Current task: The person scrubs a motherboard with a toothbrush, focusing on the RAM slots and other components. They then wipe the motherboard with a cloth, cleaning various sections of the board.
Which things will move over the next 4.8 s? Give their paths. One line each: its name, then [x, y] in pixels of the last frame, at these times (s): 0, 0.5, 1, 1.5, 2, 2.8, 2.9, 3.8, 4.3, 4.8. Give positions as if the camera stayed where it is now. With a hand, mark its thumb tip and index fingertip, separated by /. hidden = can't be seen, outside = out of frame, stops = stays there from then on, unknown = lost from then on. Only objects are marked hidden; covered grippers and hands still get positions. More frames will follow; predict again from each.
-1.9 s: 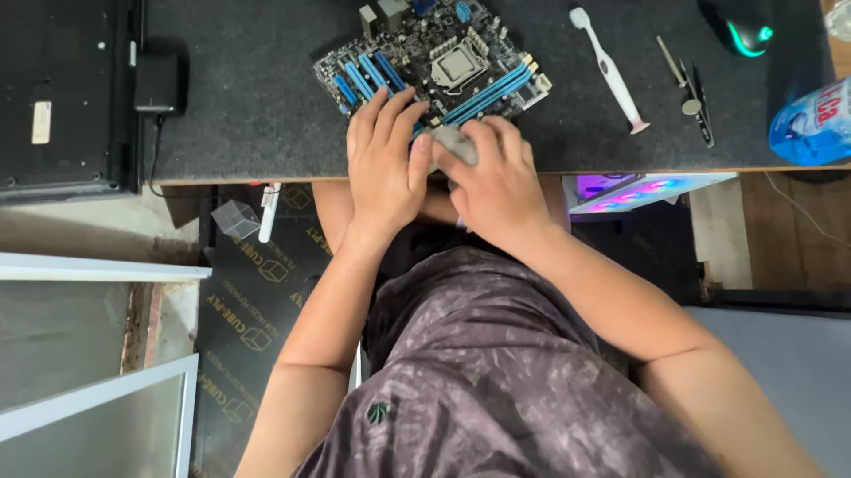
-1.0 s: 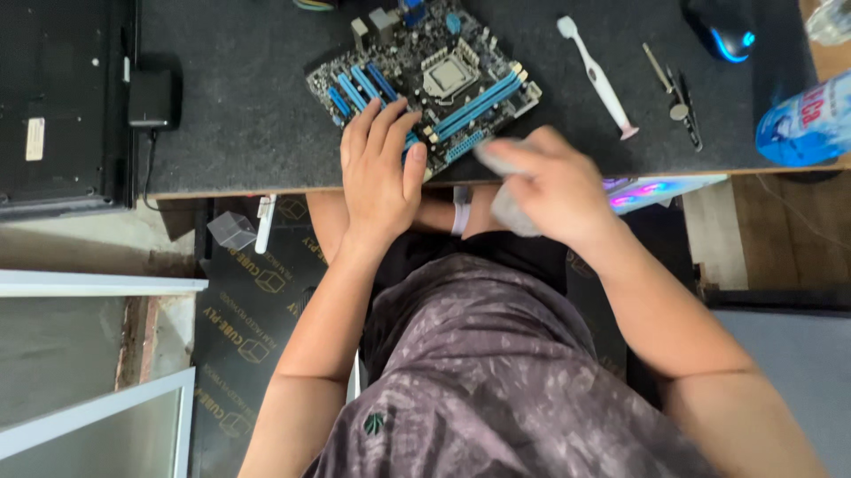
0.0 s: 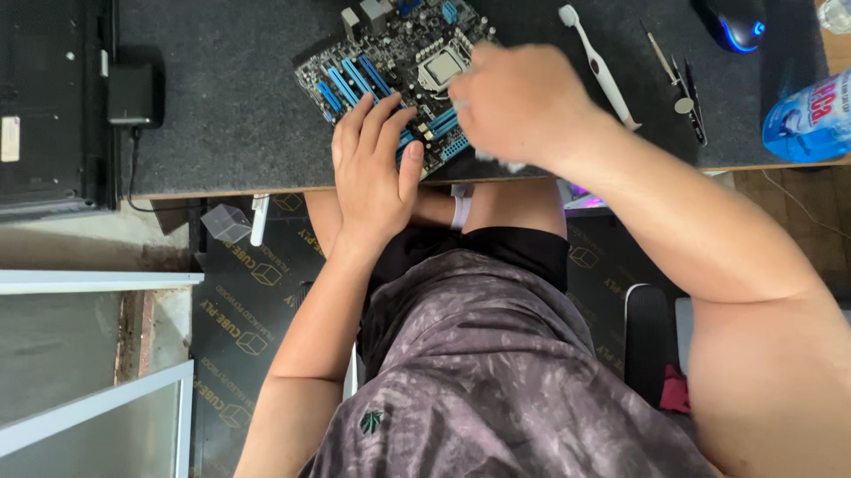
motherboard with blue slots: [415, 80] [413, 77] [414, 79] [412, 77] [415, 77] [413, 78] [412, 79] [410, 13] stops
grey cleaning cloth: [503, 161] [485, 142] [466, 122] [517, 154] [497, 164] [551, 112] [538, 114] [588, 233] [576, 217] [612, 222]
left hand: [415, 143]/[413, 111] [416, 142]/[411, 110] [418, 141]/[411, 110] [417, 140]/[413, 109] [419, 141]/[413, 111] [418, 139]/[413, 110] [418, 140]/[412, 111] [334, 274]/[316, 241] [326, 324]/[311, 284] [338, 285]/[313, 255]
right hand: [464, 109]/[464, 115] [465, 137]/[444, 141] [473, 141]/[449, 141] [482, 114]/[457, 123] [472, 123]/[444, 122] [562, 85]/[534, 67] [548, 92]/[521, 70] [609, 245]/[600, 223] [591, 244]/[584, 219] [624, 238]/[628, 213]

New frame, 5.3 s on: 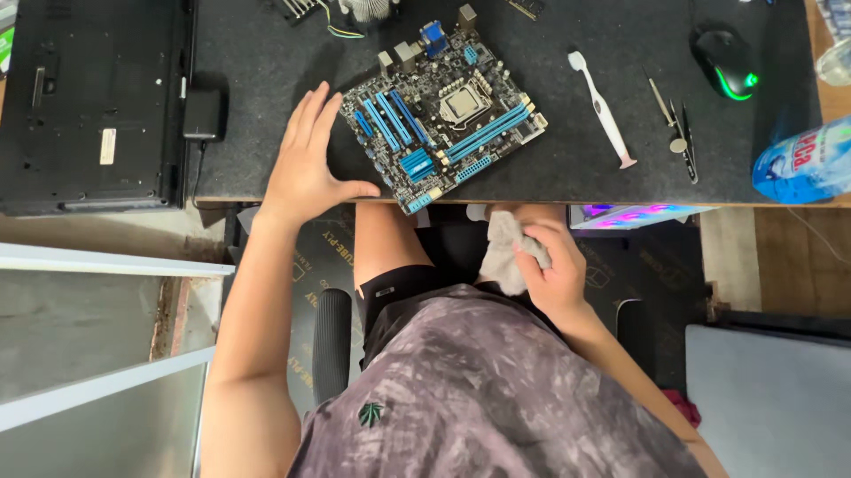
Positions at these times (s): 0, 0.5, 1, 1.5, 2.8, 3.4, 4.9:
motherboard with blue slots: [441, 114] [437, 115] [436, 118] [438, 119] [458, 108] stops
grey cleaning cloth: [507, 252] [449, 187] [442, 184] [511, 216] [565, 159] [538, 159] [496, 157]
left hand: [382, 194]/[337, 97] [395, 196]/[358, 102] [396, 195]/[356, 107] [399, 191]/[359, 117] [438, 204]/[415, 169] [459, 193]/[438, 139] [463, 199]/[438, 141]
right hand: [524, 242]/[529, 228] [453, 209]/[429, 185] [459, 200]/[430, 188] [517, 196]/[488, 188] [578, 150]/[582, 117] [541, 162]/[541, 102] [492, 177]/[481, 169]

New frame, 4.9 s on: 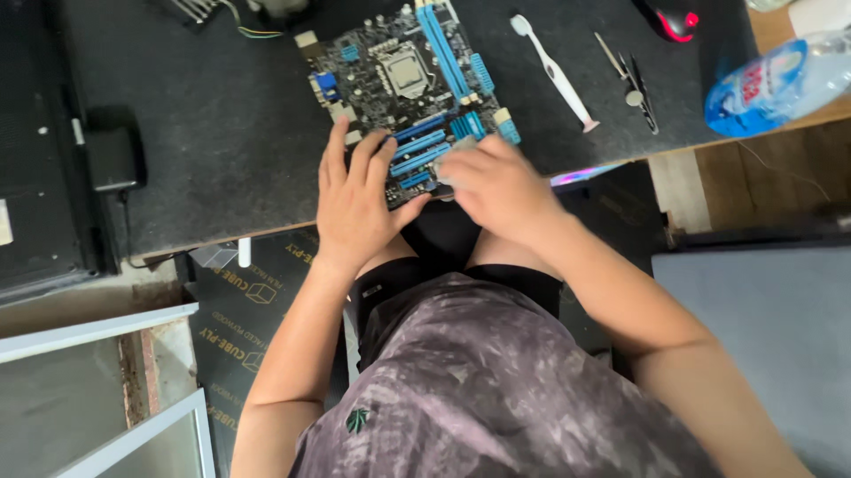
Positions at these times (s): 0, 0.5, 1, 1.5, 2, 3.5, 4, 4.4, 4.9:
grey cleaning cloth: [459, 151] [465, 171] [494, 170] [465, 145] [495, 166] [475, 113] [486, 157] [481, 142] [471, 111]
right hand: [459, 173]/[446, 167] [455, 139]/[454, 131] [469, 138]/[460, 144] [484, 141]/[465, 144] [471, 124]/[457, 118] [466, 158]/[457, 127] [487, 144]/[476, 142] [485, 147]/[465, 129] [463, 149]/[452, 124]

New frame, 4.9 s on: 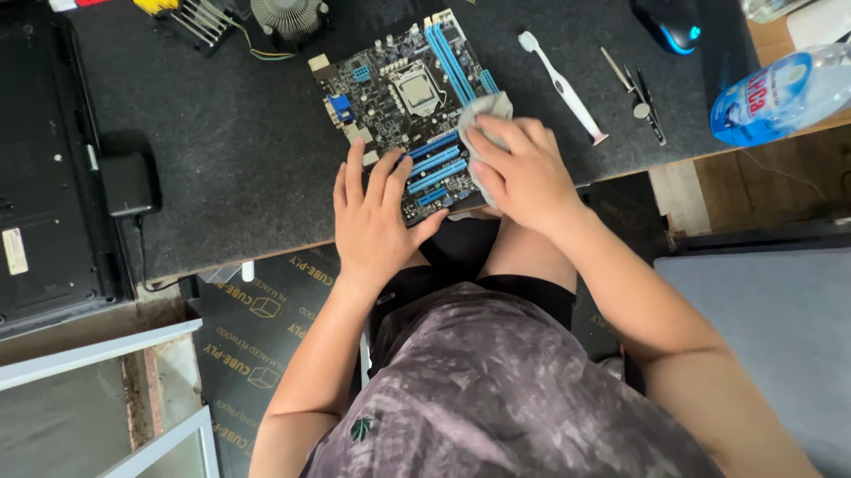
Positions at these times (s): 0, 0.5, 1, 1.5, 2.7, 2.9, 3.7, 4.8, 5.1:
grey cleaning cloth: [484, 126] [463, 183] [466, 182] [551, 156] [512, 177] [509, 203] [525, 266] [477, 320] [472, 313]
left hand: [449, 211]/[408, 162] [448, 212]/[409, 162] [448, 211]/[408, 162] [449, 210]/[410, 162] [449, 213]/[409, 164] [448, 215]/[408, 165] [519, 285]/[497, 226] [493, 304]/[490, 298] [462, 308]/[454, 288]
right hand: [476, 163]/[466, 139] [475, 187]/[471, 176] [474, 187]/[468, 178] [564, 125]/[541, 113] [524, 160]/[509, 138] [522, 179]/[508, 162] [530, 262]/[520, 234] [498, 306]/[500, 276] [527, 280]/[533, 264]

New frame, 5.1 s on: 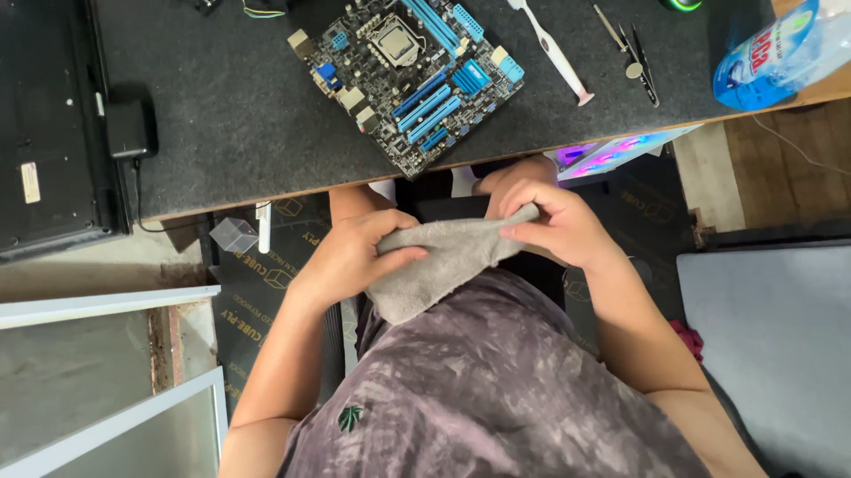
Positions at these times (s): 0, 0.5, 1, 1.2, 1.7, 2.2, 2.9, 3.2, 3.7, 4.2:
grey cleaning cloth: [439, 262] [456, 219] [428, 231] [437, 235] [474, 217] [489, 206] [465, 239] [446, 213] [454, 338] [451, 143]
left hand: [423, 250]/[418, 231] [378, 225]/[373, 225] [362, 225]/[357, 220] [358, 242]/[354, 238] [410, 244]/[417, 243] [396, 250]/[387, 221] [360, 233]/[353, 230] [323, 220]/[332, 230] [261, 323]/[297, 329] [288, 118]/[305, 144]
right hand: [502, 236]/[507, 219] [543, 186]/[553, 172] [516, 220]/[516, 217] [509, 220]/[507, 215] [516, 193]/[525, 169] [579, 167]/[587, 145] [562, 204]/[550, 192] [559, 185]/[560, 182] [643, 306]/[634, 304] [596, 73]/[586, 83]

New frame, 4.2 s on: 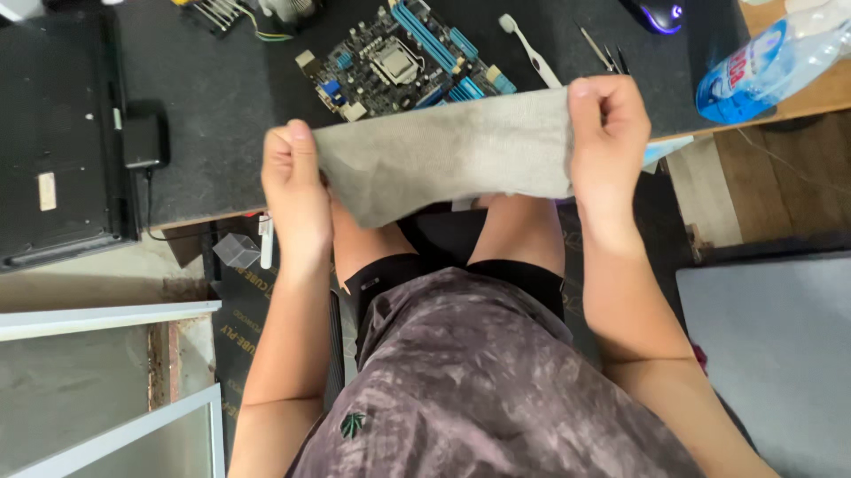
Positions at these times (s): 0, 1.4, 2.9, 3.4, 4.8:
grey cleaning cloth: [445, 153] [477, 222] [453, 221] [530, 123] [451, 136]
left hand: [292, 130]/[308, 154] [420, 213]/[414, 204] [464, 207]/[448, 208] [401, 145]/[394, 124] [434, 168]/[398, 105]
right hand: [579, 88]/[570, 97] [515, 177]/[510, 181] [437, 262]/[462, 173] [522, 106]/[511, 88] [472, 149]/[456, 143]

